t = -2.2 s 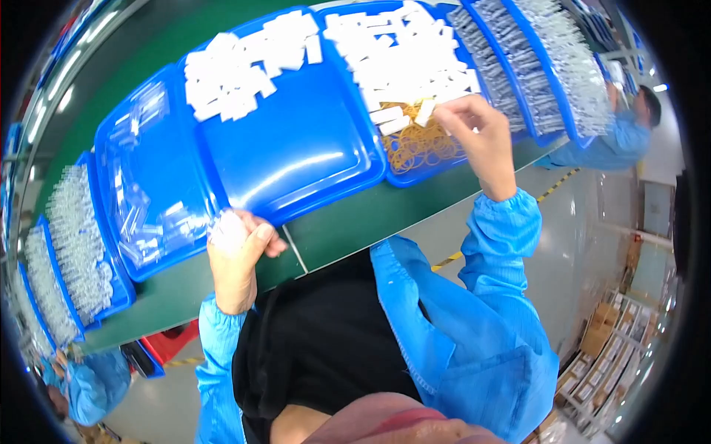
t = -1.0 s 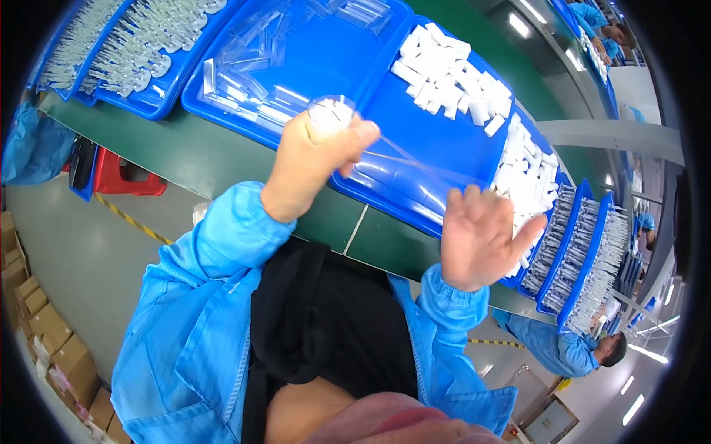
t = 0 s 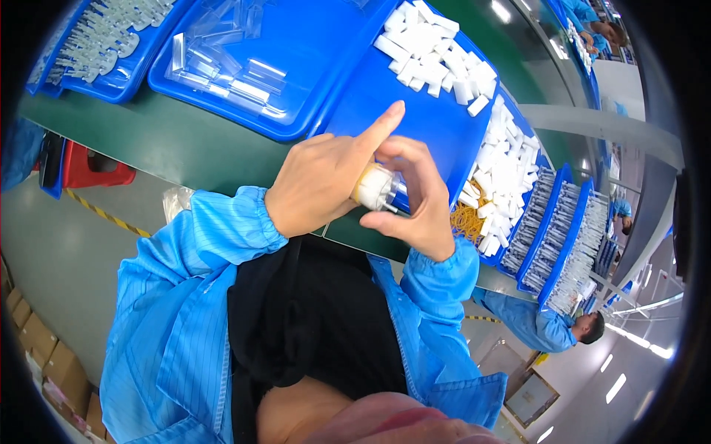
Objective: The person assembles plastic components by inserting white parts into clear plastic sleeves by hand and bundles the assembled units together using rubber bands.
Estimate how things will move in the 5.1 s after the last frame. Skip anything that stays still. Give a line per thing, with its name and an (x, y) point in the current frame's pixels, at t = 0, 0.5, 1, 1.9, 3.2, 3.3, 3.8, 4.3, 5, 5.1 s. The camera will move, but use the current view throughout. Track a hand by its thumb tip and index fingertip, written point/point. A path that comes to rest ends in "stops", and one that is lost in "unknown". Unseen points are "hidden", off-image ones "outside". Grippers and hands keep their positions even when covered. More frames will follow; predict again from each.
round assembly of sleeved white parts: (375, 186) (392, 169) (400, 174) (400, 194) (394, 187) (389, 188) (389, 131) (500, 58) (486, 18) (486, 18)
yellow rubber band: (364, 183) (380, 164) (367, 176) (370, 203) (377, 191) (373, 191) (401, 135) hidden hidden hidden
left hand: (371, 180)/(396, 102) (363, 186)/(374, 130) (364, 166)/(377, 152) (338, 217)/(392, 129) (353, 224)/(370, 151) (351, 222)/(367, 152) (344, 167)/(339, 136) (144, 42)/(139, 39) (129, 34)/(126, 22) (127, 31)/(123, 24)
right hand: (360, 218)/(382, 148) (371, 198)/(411, 154) (361, 201)/(419, 138) (369, 232)/(389, 155) (370, 231)/(391, 153) (373, 228)/(388, 146) (406, 145)/(422, 110) (503, 48)/(516, 55) (411, 99)/(407, 78) (415, 100)/(409, 80)

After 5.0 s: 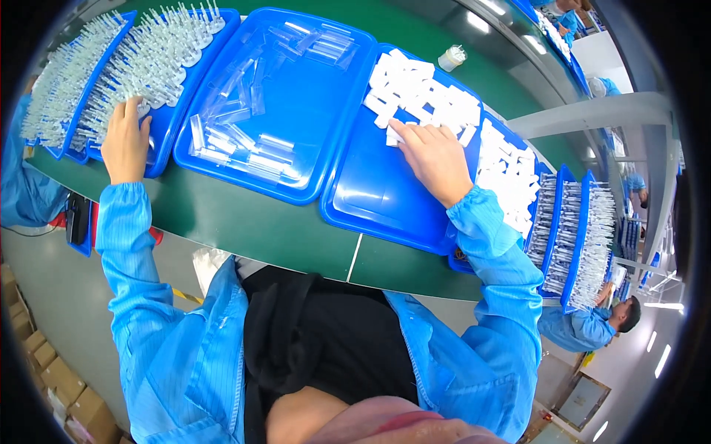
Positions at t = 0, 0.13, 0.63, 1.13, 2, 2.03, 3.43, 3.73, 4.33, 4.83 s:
white pronged plastic base: (138, 108) (133, 102) (182, 119) (366, 220) (358, 222) (358, 223) (346, 224) (353, 227) (345, 217) (343, 214)
white wedge-shaped part: (394, 135) (395, 137) (406, 160) (411, 177) (397, 192) (397, 191) (363, 209) (371, 212) (365, 214) (363, 220)
white wedge-shaped part: hidden hidden (399, 136) (399, 136) (399, 136) (399, 136) (397, 156) (396, 166) (377, 195) (372, 208)
left hand: (145, 112)/(140, 100) (142, 109)/(137, 102) (172, 131)/(176, 113) (352, 233)/(361, 217) (348, 234)/(359, 222) (348, 233)/(360, 222) (335, 231)/(354, 208) (343, 233)/(365, 211) (337, 220)/(349, 201) (328, 212)/(334, 192)
right hand: (405, 145)/(397, 127) (408, 146)/(399, 129) (411, 166)/(405, 145) (429, 170)/(418, 159) (412, 182)/(405, 176) (413, 182)/(406, 176) (406, 158)/(394, 138) (407, 167)/(397, 148) (383, 195)/(384, 179) (376, 217)/(370, 198)

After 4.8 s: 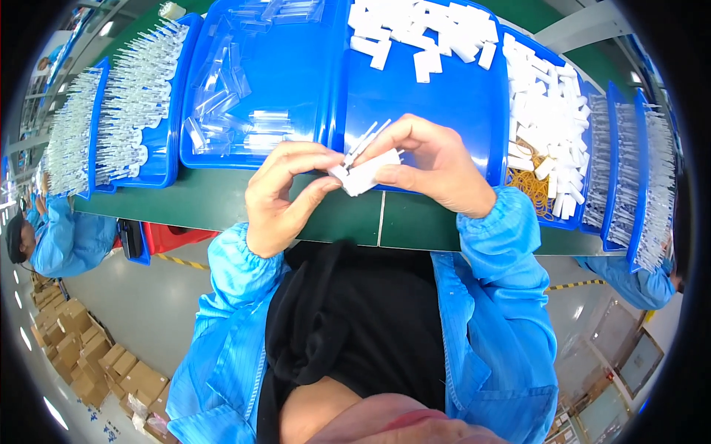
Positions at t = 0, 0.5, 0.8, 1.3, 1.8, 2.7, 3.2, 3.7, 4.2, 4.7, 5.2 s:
white pronged plastic base: (344, 178) (345, 174) (344, 171) (336, 166) (342, 169) (364, 187) (364, 188) (363, 182) (360, 183) (348, 165) (355, 183)
white wedge-shaped part: (370, 180) (369, 160) (362, 153) (350, 147) (355, 150) (381, 171) (380, 172) (384, 164) hidden hidden hidden
white wedge-shaped part: (373, 165) (359, 155) (352, 148) (339, 144) (344, 147) (369, 161) (366, 160) (371, 148) hidden hidden hidden
white wedge-shaped part: (421, 68) (421, 68) (421, 68) (417, 95) (418, 130) (397, 123) (395, 133) (393, 132) (372, 161) (358, 143) hidden
white wedge-shaped part: (433, 61) (433, 61) (433, 61) (433, 61) (433, 61) (433, 61) (433, 61) (433, 61) (433, 61) (445, 62) (388, 105)
left hand: (333, 178)/(329, 156) (341, 183)/(344, 174) (338, 180)/(341, 171) (332, 174)/(334, 164) (337, 176)/(342, 168) (357, 198)/(367, 184) (353, 199)/(364, 187) (352, 187)/(363, 175) (349, 183)/(343, 165) (341, 173)/(341, 159) (345, 197)/(359, 184)
right hand: (382, 175)/(373, 153) (389, 155)/(379, 136) (402, 126)/(393, 102) (427, 81)/(434, 71) (426, 129)/(420, 119) (413, 106)/(408, 97) (408, 118)/(407, 110) (405, 117)/(403, 111) (379, 155)/(382, 141) (454, 74)/(448, 60) (404, 99)/(394, 80)

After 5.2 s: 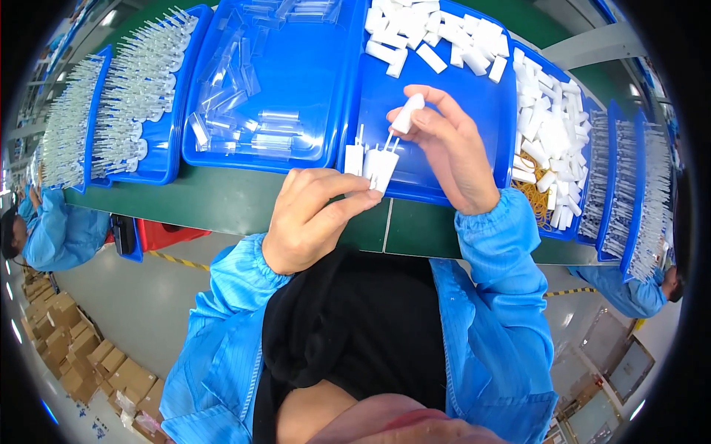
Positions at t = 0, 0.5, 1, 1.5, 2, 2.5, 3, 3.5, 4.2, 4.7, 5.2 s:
white pronged plastic base: (368, 190) (376, 192) (369, 192) (361, 191) (351, 183) (363, 199) (364, 194) (353, 198) (350, 191) (357, 187) (213, 162)
white wedge-shaped part: (407, 114) (401, 135) (386, 158) (377, 169) (366, 159) hidden hidden hidden hidden hidden hidden
white wedge-shaped part: (431, 59) (431, 59) (431, 59) (431, 59) (429, 60) (392, 118) (374, 170) (370, 179) (374, 185) (385, 178) hidden
left hand: (356, 203)/(372, 192) (365, 207)/(381, 195) (357, 199)/(372, 188) (352, 189)/(350, 169) (342, 187)/(349, 176) (351, 218)/(372, 203) (349, 214)/(371, 199) (346, 203)/(340, 187) (354, 206)/(350, 176) (370, 208)/(354, 169) (235, 165)/(205, 147)
right hand: (420, 109)/(410, 88) (413, 128)/(399, 111) (406, 136)/(400, 121) (390, 167)/(386, 143) (440, 66)/(441, 52) (395, 117)/(391, 94) (385, 144)/(382, 137) (380, 170)/(379, 154) (384, 190)/(379, 166) (381, 194)/(389, 137) (298, 128)/(293, 121)

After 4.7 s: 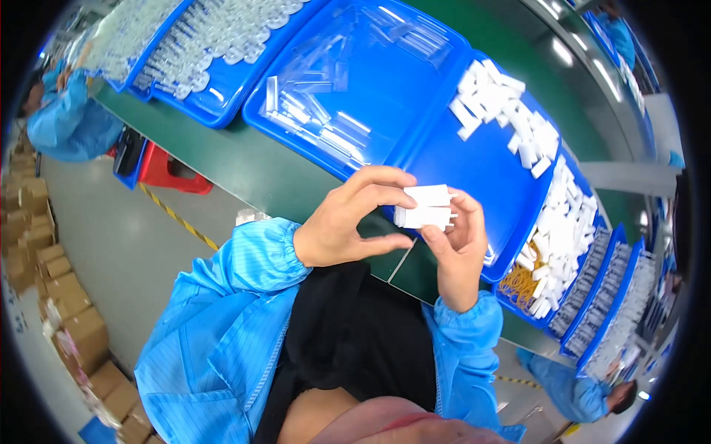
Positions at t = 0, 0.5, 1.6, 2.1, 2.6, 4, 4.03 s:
white pronged plastic base: (400, 213) (279, 132) (379, 182) (386, 181) (390, 183) (377, 194) (377, 194)
clear plastic sleeve: hidden hidden (467, 199) (482, 194) (462, 200) (405, 202) (405, 202)
left hand: (403, 235)/(410, 198) (299, 145)/(278, 114) (385, 202)/(388, 166) (394, 201)/(397, 167) (401, 203)/(400, 170) (395, 206)/(405, 193) (395, 207)/(406, 196)
right hand: (417, 228)/(440, 182) (362, 139)/(360, 131) (487, 196)/(479, 163) (492, 197)/(497, 168) (469, 202)/(481, 177) (438, 217)/(453, 200) (438, 218)/(452, 202)

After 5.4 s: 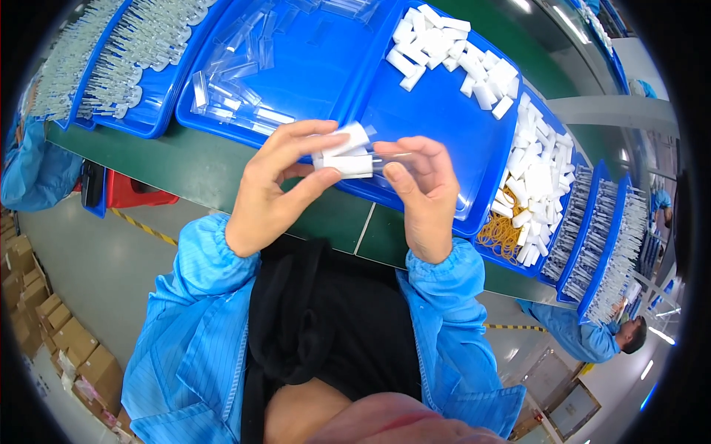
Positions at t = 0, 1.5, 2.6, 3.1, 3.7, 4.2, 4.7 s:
white pronged plastic base: (319, 161) (318, 175) (272, 157) (320, 166) (318, 164) (322, 170) (322, 169)
clear plastic sleeve: (396, 163) (347, 176) hidden hidden hidden hidden hidden
clear plastic sleeve: hidden hidden (398, 124) (406, 150) (393, 161) (380, 175) (355, 177)
left hand: (336, 168)/(342, 143) (324, 192)/(330, 162) (285, 172)/(283, 142) (329, 183)/(333, 153) (327, 181)/(342, 157) (328, 187)/(349, 168) (329, 191)/(355, 162)
right hand: (388, 166)/(398, 143) (369, 185)/(374, 158) (395, 109)/(394, 92) (411, 139)/(417, 126) (387, 158)/(406, 146) (382, 169)/(402, 154) (372, 173)/(390, 157)

